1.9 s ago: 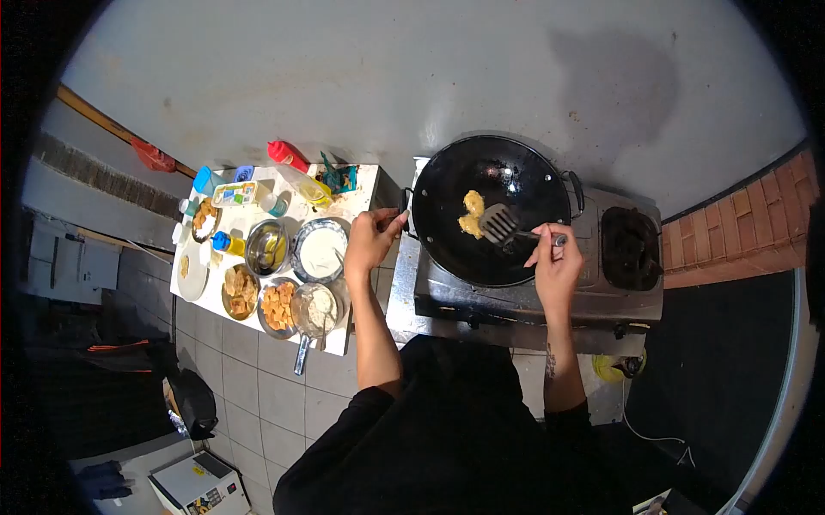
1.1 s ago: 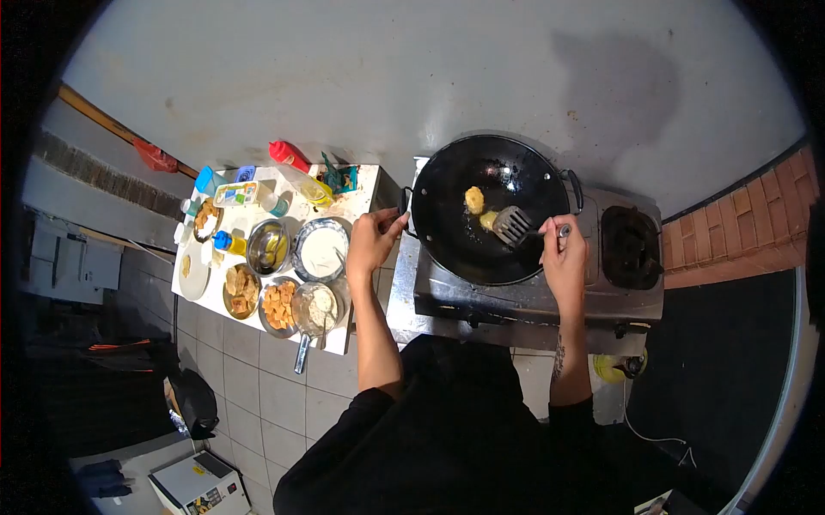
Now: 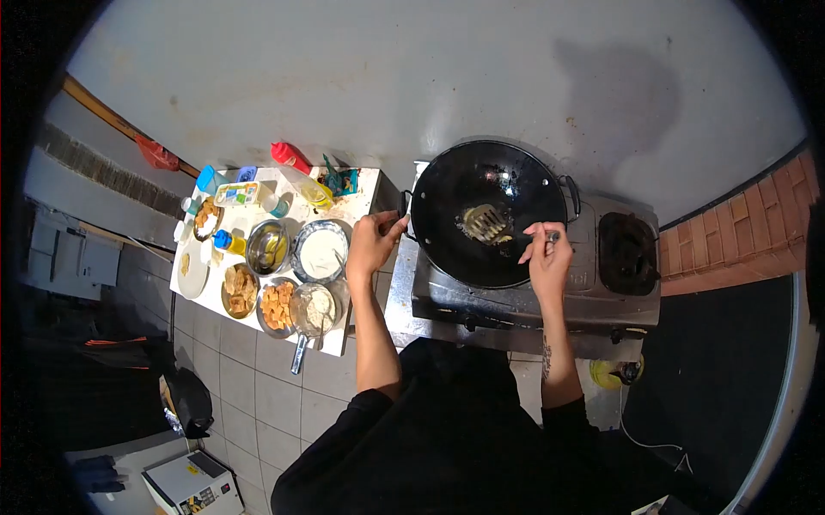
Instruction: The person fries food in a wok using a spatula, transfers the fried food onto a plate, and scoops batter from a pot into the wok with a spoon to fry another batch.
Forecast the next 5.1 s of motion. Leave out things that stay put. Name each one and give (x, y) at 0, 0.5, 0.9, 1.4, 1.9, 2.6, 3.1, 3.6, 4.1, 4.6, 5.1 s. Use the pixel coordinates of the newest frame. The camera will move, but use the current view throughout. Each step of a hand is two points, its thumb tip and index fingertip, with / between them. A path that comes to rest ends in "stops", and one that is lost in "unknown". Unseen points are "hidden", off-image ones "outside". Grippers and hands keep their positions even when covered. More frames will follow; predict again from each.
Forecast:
slotted metal spatula: (507, 228) (511, 236) (523, 236) (513, 239) (546, 236) (518, 259) (531, 260) (541, 265) (553, 275) stops
golden battered fritter: (477, 218) (479, 232) stops
golden battered fritter: (498, 232) (496, 228) (493, 222) (488, 216) stops
left hand: (407, 220)/(394, 214) (407, 223)/(393, 216) (406, 223)/(393, 215) (406, 224)/(393, 216) (411, 232)/(395, 218) (410, 312)/(400, 300) (409, 318)/(403, 308) (416, 322)/(410, 311) (430, 326)/(426, 316) unknown
right hand: (539, 228)/(536, 228) (545, 227)/(540, 230) (564, 234)/(558, 235) (550, 236)/(546, 237) (585, 254)/(579, 249) (561, 264)/(556, 261) (578, 268)/(570, 265) (580, 282)/(573, 279) (584, 307)/(579, 292) (593, 304)/(590, 286) (592, 308)/(593, 295)

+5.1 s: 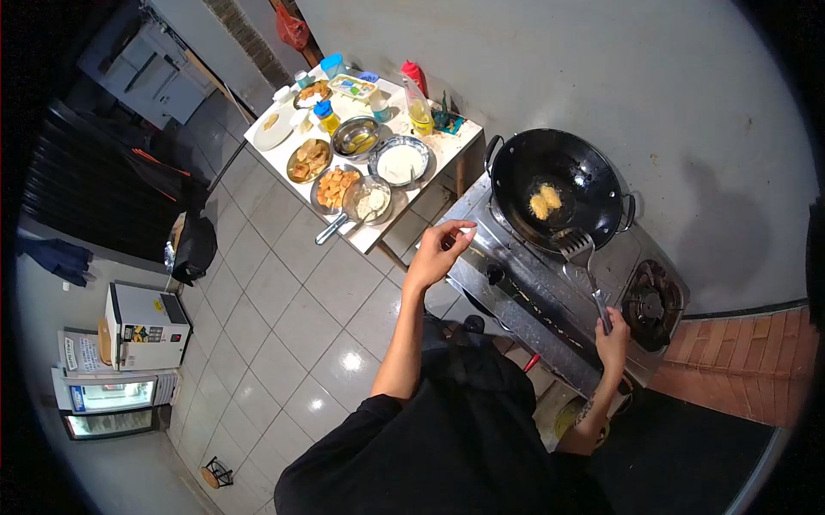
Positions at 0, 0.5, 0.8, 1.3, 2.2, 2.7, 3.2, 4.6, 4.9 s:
left hand: (474, 235)/(474, 226) (470, 235)/(471, 226) (462, 235)/(462, 226) (414, 234)/(417, 227) (222, 230)/(229, 230) (231, 155)/(236, 157) (265, 117)/(270, 118) (239, 108)/(243, 110) (241, 106)/(245, 108)
right hand: (603, 320)/(609, 309) (595, 311)/(604, 304) (594, 307)/(609, 292) (540, 270)/(542, 259) (269, 220)/(269, 217) (260, 143)/(261, 144) (284, 127)/(285, 129) (317, 100)/(319, 96) (317, 102)/(319, 100)

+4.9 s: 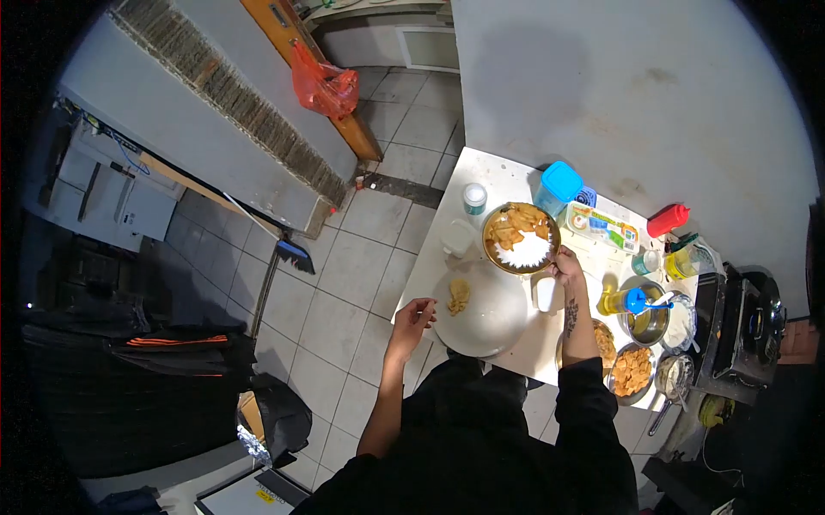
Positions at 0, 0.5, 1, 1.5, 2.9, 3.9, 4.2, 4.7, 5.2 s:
slotted metal spatula: (771, 354) (771, 354) (771, 354) (771, 354) (771, 354) (771, 354) (770, 356) (786, 348) (790, 329)
gold plate with paper liner and fritters: (521, 238) (553, 294) (675, 427) (716, 458) (780, 348) stops
left hand: (432, 305)/(436, 303) (482, 293)/(499, 287) (660, 403)/(657, 388) (726, 430)/(722, 433) (777, 339)/(776, 338) (790, 376)/(789, 369) (782, 356)/(777, 349) (767, 324)/(761, 319) (766, 326)/(762, 321)
right hand: (547, 253)/(549, 248) (588, 319)/(593, 309) (682, 449)/(689, 436) (708, 479)/(712, 471) (780, 362)/(778, 359) (775, 372)/(777, 364) (767, 370)/(770, 364) (783, 362)/(784, 358) (792, 330)/(791, 331)

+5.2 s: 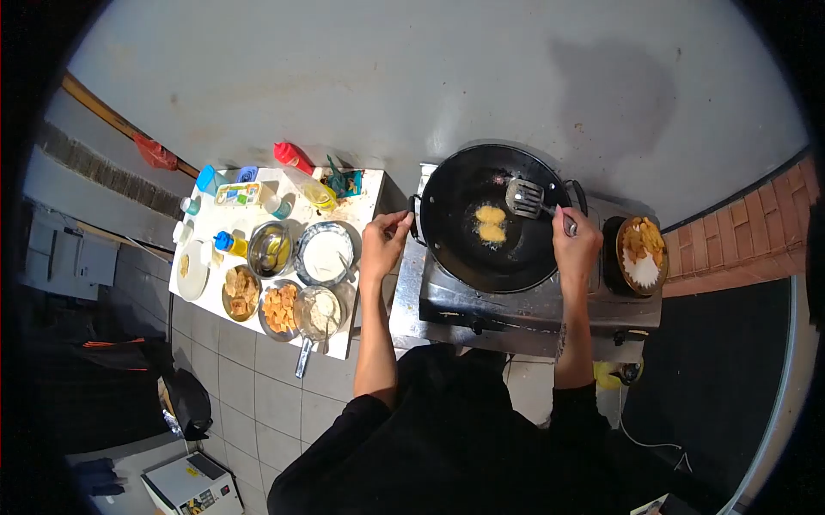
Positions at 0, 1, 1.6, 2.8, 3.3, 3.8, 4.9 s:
slotted metal spatula: (541, 207) (505, 228) (535, 241) (541, 212) (540, 234) (536, 245) (523, 254)
golden battered fritter: (491, 233) hidden (501, 236) (502, 234) (486, 251) (484, 254) (487, 240)
right hand: (559, 208)/(566, 211) (533, 235)/(538, 237) (568, 239)/(567, 243) (562, 225)/(568, 221) (573, 240)/(573, 240) (577, 258)/(578, 257) (555, 234)/(556, 253)

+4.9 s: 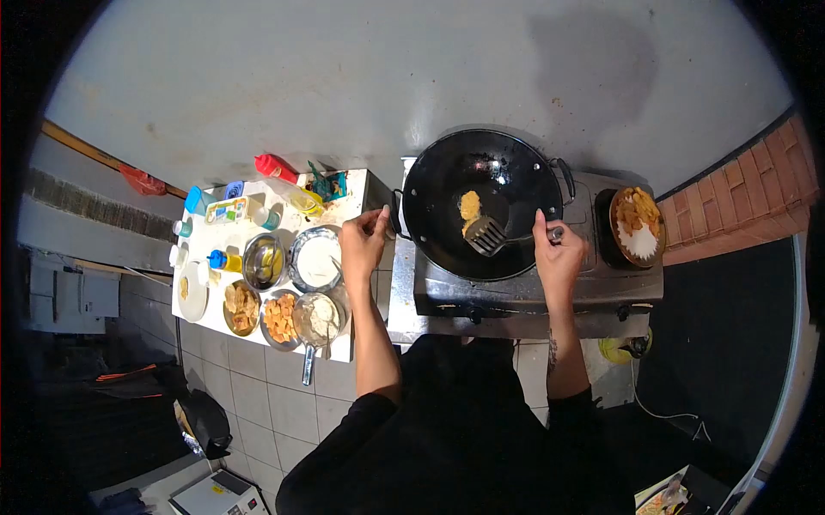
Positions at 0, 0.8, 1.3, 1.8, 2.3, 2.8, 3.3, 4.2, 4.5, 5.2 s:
slotted metal spatula: (509, 239) (509, 242) (520, 225) (530, 218) (516, 206) (512, 227) (507, 229) (528, 232) (530, 225) (505, 207)
golden battered fritter: (472, 229) (475, 227) (485, 214) (491, 213) (490, 229) (490, 229) (491, 235) (494, 217) stops
right hand: (540, 215)/(545, 235) (533, 221)/(535, 241) (540, 208)/(545, 227) (543, 200)/(551, 220) (536, 195)/(530, 212) (534, 215)/(533, 233) (527, 216)/(525, 234) (542, 221)/(545, 233) (542, 214)/(547, 225) (516, 207)/(522, 213)

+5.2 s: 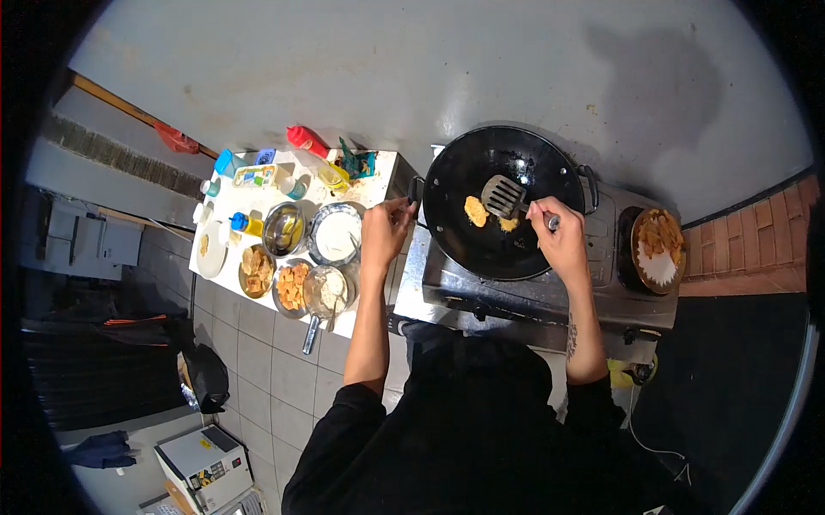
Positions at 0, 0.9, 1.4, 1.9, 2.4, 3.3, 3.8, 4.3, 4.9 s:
slotted metal spatula: (521, 207) (519, 227) (535, 219) (528, 212) (519, 216) (533, 210) (553, 214) (537, 212) (550, 210)
golden battered fritter: (508, 221) (502, 219) (507, 216) (509, 214) (503, 211) (510, 208) (510, 205) (497, 198) (497, 207)
right hand: (532, 209)/(538, 216) (542, 216)/(539, 232) (548, 216)/(551, 229) (529, 221)/(538, 224) (528, 212)/(531, 219) (548, 207)/(547, 219) (568, 213)/(565, 225) (548, 214)/(550, 227) (564, 217)/(565, 226)

